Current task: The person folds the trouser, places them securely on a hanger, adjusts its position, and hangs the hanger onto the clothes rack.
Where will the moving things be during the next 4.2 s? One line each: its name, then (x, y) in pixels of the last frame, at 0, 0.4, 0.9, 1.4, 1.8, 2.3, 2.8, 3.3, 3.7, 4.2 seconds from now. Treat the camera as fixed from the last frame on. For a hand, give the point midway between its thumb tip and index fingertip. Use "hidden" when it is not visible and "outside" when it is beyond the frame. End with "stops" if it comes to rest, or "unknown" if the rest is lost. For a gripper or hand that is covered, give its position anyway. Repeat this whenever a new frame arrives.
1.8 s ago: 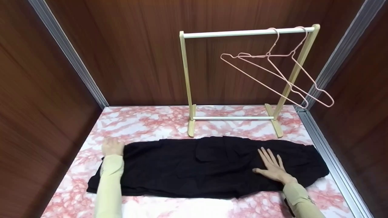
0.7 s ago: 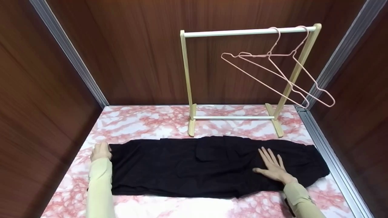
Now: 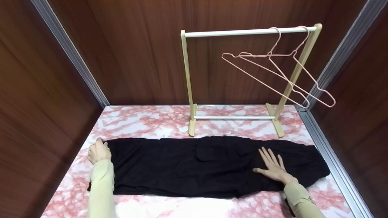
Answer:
left hand: (108, 141) (109, 137) (101, 135) (99, 131) (112, 155) (106, 166) (103, 168) (103, 171) (91, 169) (94, 174)

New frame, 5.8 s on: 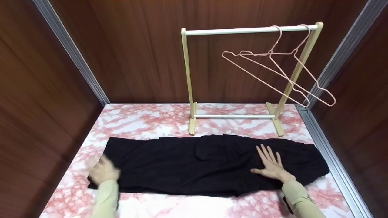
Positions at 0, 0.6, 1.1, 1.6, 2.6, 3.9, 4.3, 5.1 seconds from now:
left hand: (115, 159) (198, 157) (198, 158) (197, 156) (188, 146) (121, 158) (102, 167) (103, 170)
right hand: (255, 155) (226, 158) unknown

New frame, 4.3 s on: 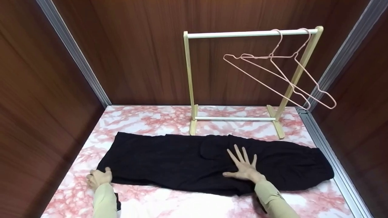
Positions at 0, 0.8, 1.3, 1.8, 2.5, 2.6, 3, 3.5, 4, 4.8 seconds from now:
left hand: (103, 168) (104, 171) (101, 172) (100, 168) (105, 164) (106, 164) (103, 164) (105, 169) (103, 169) (112, 158)

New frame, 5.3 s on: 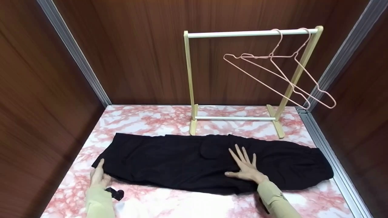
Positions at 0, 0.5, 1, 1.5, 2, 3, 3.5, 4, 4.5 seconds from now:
black trousers: (212, 165) (212, 165) (212, 165) (214, 165) (217, 165) (220, 164) stops
left hand: (109, 154) (112, 151) (117, 145) (130, 144) (152, 143) (183, 171) (165, 143) (165, 135) (173, 136)

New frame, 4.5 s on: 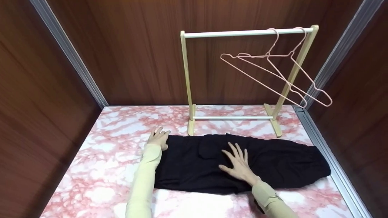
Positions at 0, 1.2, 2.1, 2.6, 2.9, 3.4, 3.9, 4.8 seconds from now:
black trousers: (218, 162) (218, 162) (218, 162) (219, 162) (219, 162) (219, 161) (241, 163) (236, 163)
left hand: (171, 136) (175, 139) (176, 139) (178, 139) (177, 141) (180, 139) (182, 132) (187, 131)
right hand: (224, 156) (225, 158) (225, 158) (224, 158) (225, 158) (225, 158) (209, 157) (193, 162)

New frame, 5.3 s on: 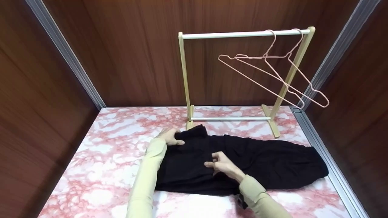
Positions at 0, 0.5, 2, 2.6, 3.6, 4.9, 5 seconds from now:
black trousers: (239, 162) (244, 162) (233, 166) (232, 166) (233, 165) (238, 165) (238, 165)
left hand: (187, 135) (193, 137) (193, 137) (190, 140) (191, 136) (202, 133) (202, 136)
right hand: (207, 163) (218, 162) (235, 151) (237, 149) (238, 146) (253, 151) (254, 155)

